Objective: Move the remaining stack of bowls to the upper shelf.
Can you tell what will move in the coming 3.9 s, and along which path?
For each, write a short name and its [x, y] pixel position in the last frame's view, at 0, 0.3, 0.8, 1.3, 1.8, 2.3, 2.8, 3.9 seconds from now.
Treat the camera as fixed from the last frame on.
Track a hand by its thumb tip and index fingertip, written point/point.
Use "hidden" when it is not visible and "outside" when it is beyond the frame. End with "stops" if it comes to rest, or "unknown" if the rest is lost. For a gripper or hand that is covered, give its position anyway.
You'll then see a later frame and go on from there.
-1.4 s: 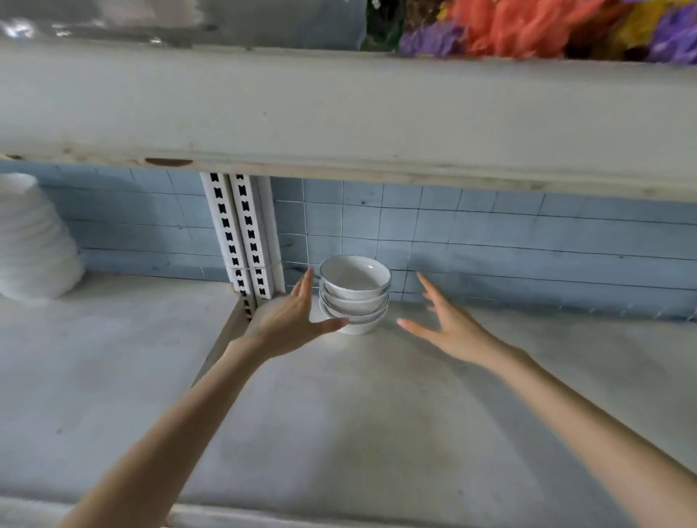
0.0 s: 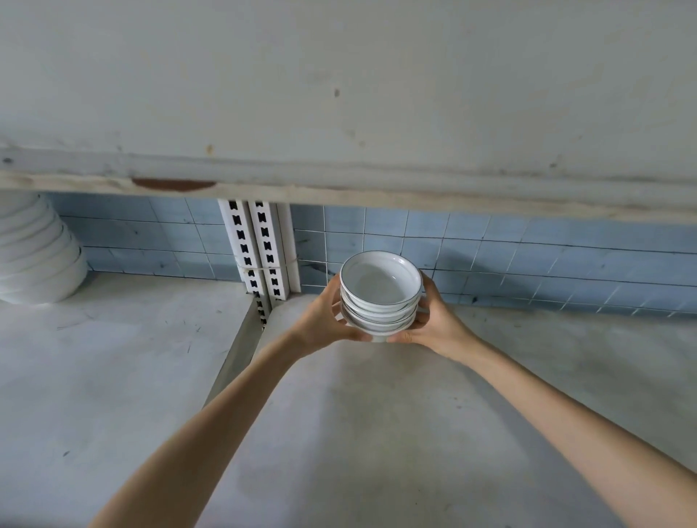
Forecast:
stack of small white dark-rimmed bowls: [380, 294] [384, 296] [426, 335] outside outside outside outside [101, 263]
left hand: [365, 346]/[356, 279] [369, 352]/[358, 275] [414, 419]/[367, 288] outside/[443, 482] outside outside outside [87, 303]/[77, 247]
right hand: [387, 342]/[403, 272] [393, 350]/[413, 272] [447, 422]/[471, 287] outside unknown

